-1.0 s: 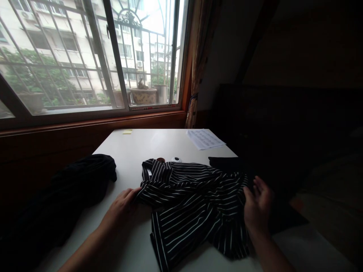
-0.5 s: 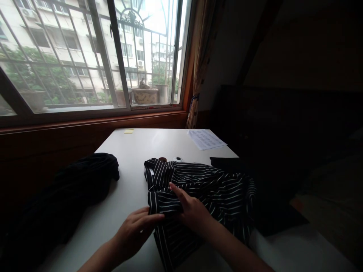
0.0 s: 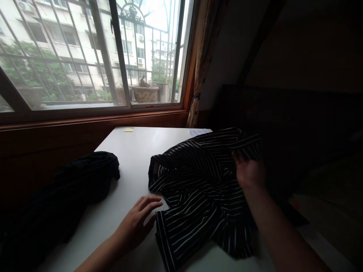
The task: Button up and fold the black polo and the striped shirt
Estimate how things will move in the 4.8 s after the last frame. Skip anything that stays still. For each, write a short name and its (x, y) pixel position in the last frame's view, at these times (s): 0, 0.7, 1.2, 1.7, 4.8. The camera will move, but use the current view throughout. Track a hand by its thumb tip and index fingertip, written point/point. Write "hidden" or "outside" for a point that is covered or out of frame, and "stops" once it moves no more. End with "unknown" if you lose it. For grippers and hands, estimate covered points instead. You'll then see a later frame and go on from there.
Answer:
black shirt with white stripes: (201, 193) (205, 194) (166, 199) (163, 210) (163, 221)
left hand: (155, 216)/(165, 207) (140, 212)/(148, 211) unknown
right hand: (244, 152)/(243, 148) (237, 161)/(235, 158) (263, 155)/(262, 149) (241, 163)/(248, 153) (214, 189)/(206, 177)

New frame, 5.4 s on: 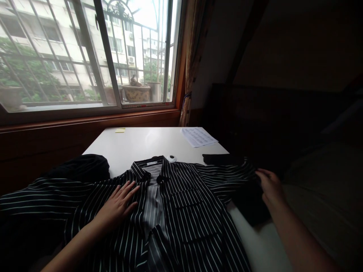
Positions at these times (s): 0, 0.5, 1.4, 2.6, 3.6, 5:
black shirt with white stripes: (156, 218) (156, 218) (153, 211) (154, 204) stops
left hand: (136, 202)/(140, 186) (136, 203)/(139, 186) (134, 202)/(140, 189) (147, 176)/(148, 176) (142, 179)/(147, 177) (149, 179)/(150, 176)
right hand: (255, 170)/(256, 169) (234, 168)/(235, 164) (161, 177)/(157, 177) (164, 174)/(161, 173) (167, 173)/(163, 173) (163, 176)/(159, 178)

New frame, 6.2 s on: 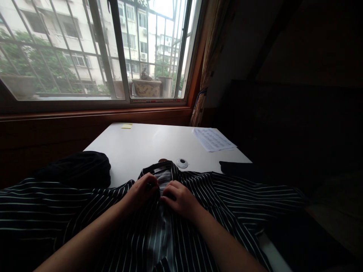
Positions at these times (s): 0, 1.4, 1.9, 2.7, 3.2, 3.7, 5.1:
left hand: (156, 187)/(157, 185) (155, 185)/(160, 177) (156, 186)/(158, 184) (157, 188)/(161, 187) (159, 190)/(162, 188) (156, 187)/(159, 186) (159, 189)/(159, 190)
right hand: (163, 198)/(164, 196) (167, 189)/(165, 193) (165, 190)/(164, 194) (165, 191)/(163, 190) (165, 191)/(164, 191) (176, 183)/(169, 182) (166, 194)/(160, 194)

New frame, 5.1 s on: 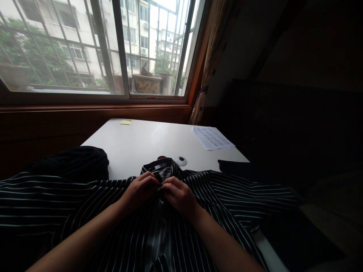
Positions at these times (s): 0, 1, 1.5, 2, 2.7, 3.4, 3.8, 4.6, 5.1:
left hand: (158, 186)/(159, 186) (159, 189)/(160, 188) (159, 189)/(161, 188) (159, 189)/(160, 188) (157, 187)/(161, 185) (157, 188)/(161, 187) (158, 189)/(161, 188) (157, 186)/(157, 181) (158, 186)/(156, 178)

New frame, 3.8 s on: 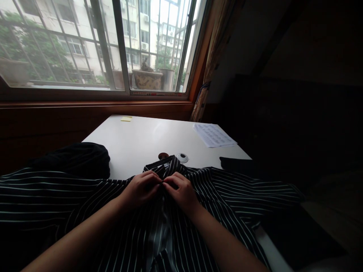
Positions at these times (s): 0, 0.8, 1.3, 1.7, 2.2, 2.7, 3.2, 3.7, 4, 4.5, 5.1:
left hand: (159, 185)/(162, 184) (158, 182)/(158, 177) (159, 182)/(157, 174) (159, 183)/(158, 176) (159, 183)/(157, 177) (158, 182)/(159, 176) (160, 185)/(161, 178) (159, 183)/(160, 177) (158, 181)/(159, 175) (154, 175)/(155, 172) (150, 173)/(153, 170)
right hand: (165, 184)/(164, 182) (163, 186)/(162, 184) (162, 187)/(164, 187) (163, 187)/(164, 186) (164, 187)/(165, 187) (163, 187)/(164, 187) (164, 187)/(164, 187) (166, 183)/(165, 183) (168, 182)/(166, 180) (173, 177)/(172, 173) (172, 179)/(165, 173)

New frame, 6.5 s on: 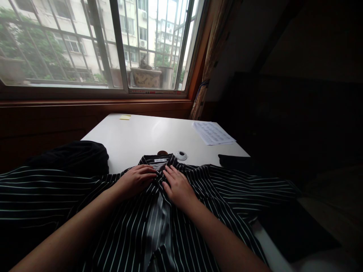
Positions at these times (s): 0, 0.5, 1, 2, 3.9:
left hand: (152, 179)/(158, 176) (153, 182)/(159, 168) (151, 178)/(160, 171) (151, 181)/(162, 176) (151, 180)/(163, 172)
right hand: (164, 183)/(163, 171) (177, 174)/(180, 163) stops

